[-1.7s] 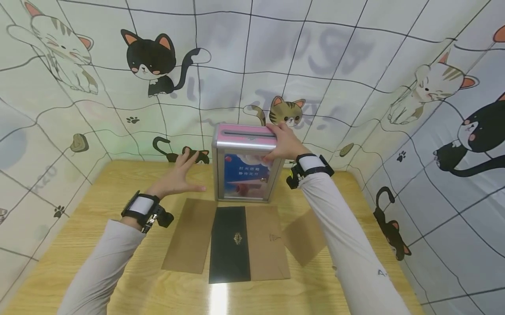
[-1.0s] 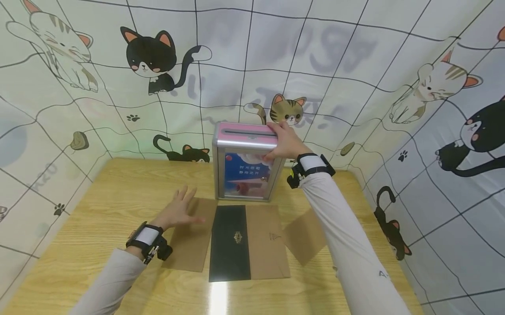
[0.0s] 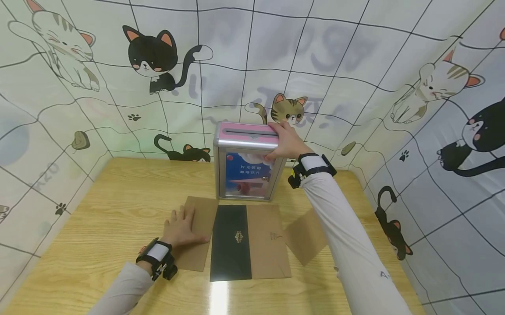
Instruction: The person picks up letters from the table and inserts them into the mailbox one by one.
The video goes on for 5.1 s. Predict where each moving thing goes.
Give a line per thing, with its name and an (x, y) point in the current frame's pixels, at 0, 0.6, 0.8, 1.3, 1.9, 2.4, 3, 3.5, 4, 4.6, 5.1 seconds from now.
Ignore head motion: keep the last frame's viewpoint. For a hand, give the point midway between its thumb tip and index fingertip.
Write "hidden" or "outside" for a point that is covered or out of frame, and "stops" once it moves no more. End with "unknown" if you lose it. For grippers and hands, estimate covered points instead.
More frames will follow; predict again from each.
plain brown envelope: (192, 234) (191, 233) (191, 232) (189, 231) (189, 232) (188, 232) (201, 238) (217, 245) (231, 238) (245, 215) (249, 205)
left hand: (203, 222) (202, 222) (200, 223) (197, 223) (181, 217) (180, 215) (197, 217) (216, 219) (230, 214) (235, 203) (235, 194)

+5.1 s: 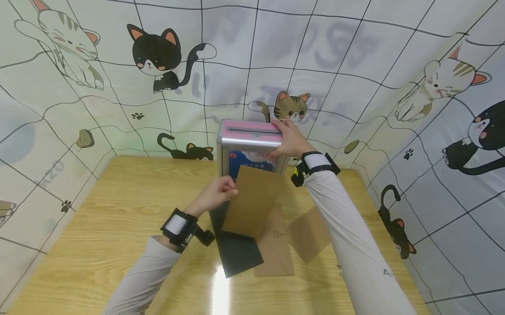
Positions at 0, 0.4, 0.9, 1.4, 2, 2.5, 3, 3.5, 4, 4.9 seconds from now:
plain brown envelope: (252, 203) (256, 186) (257, 166) (256, 145) (258, 113) (257, 88) (259, 85) (261, 99) (261, 122) (257, 127)
left hand: (238, 192) (238, 179) (237, 159) (236, 138) (236, 107) (234, 84) (238, 80) (240, 89) (243, 109) (245, 116)

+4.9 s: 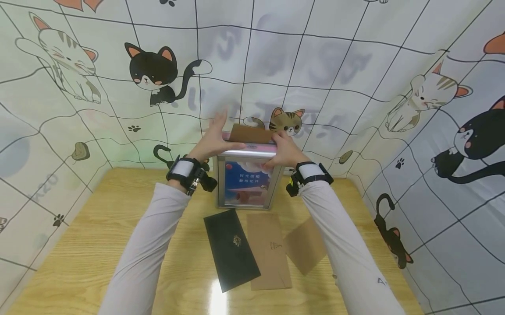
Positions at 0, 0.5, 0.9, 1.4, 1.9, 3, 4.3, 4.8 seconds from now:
left hand: (240, 126) (244, 133) (244, 147) stops
right hand: (268, 151) (268, 149) (268, 149) (310, 160) (333, 211) (330, 232) (343, 239) unknown

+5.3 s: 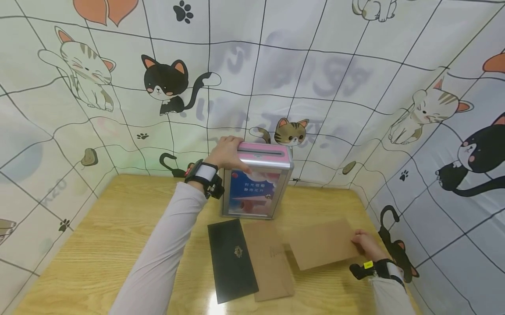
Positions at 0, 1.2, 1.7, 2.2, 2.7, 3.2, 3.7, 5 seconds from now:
plain brown envelope: (324, 244) (301, 236) (295, 236) (289, 237) (279, 234) (270, 234) (266, 234) (277, 154)
right hand: (353, 239) (332, 227) (328, 221) (320, 210) (298, 201) (277, 199) (272, 201) (293, 118)

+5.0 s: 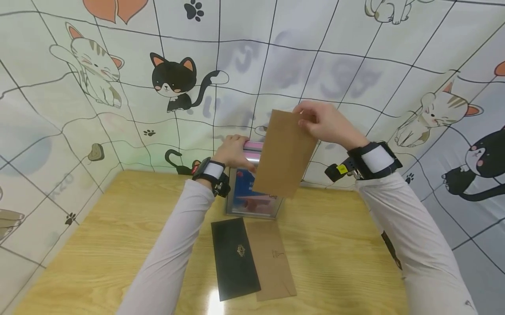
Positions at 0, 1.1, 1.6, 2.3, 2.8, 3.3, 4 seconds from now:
plain brown envelope: (286, 155) (285, 116) (280, 112) (275, 126) (269, 146) hidden hidden
right hand: (301, 119) (304, 79) (299, 77) (292, 92) (277, 123) (271, 141) (276, 159)

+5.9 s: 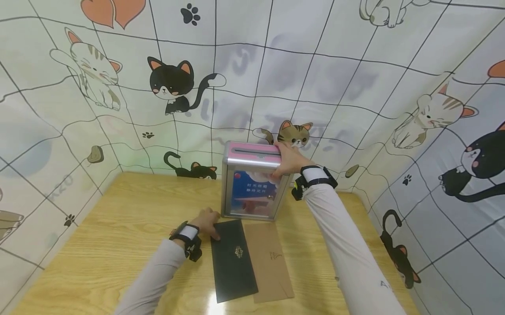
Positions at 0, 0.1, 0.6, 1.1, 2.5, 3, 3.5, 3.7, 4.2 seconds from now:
black envelope with gold emblem: (234, 259) (234, 259) (234, 259) (236, 261) (239, 256) (242, 249) (245, 242) (243, 236) (248, 218)
left hand: (223, 227) (222, 229) (222, 232) (225, 235) (228, 221) (232, 212) (237, 201) (240, 197) (248, 185)

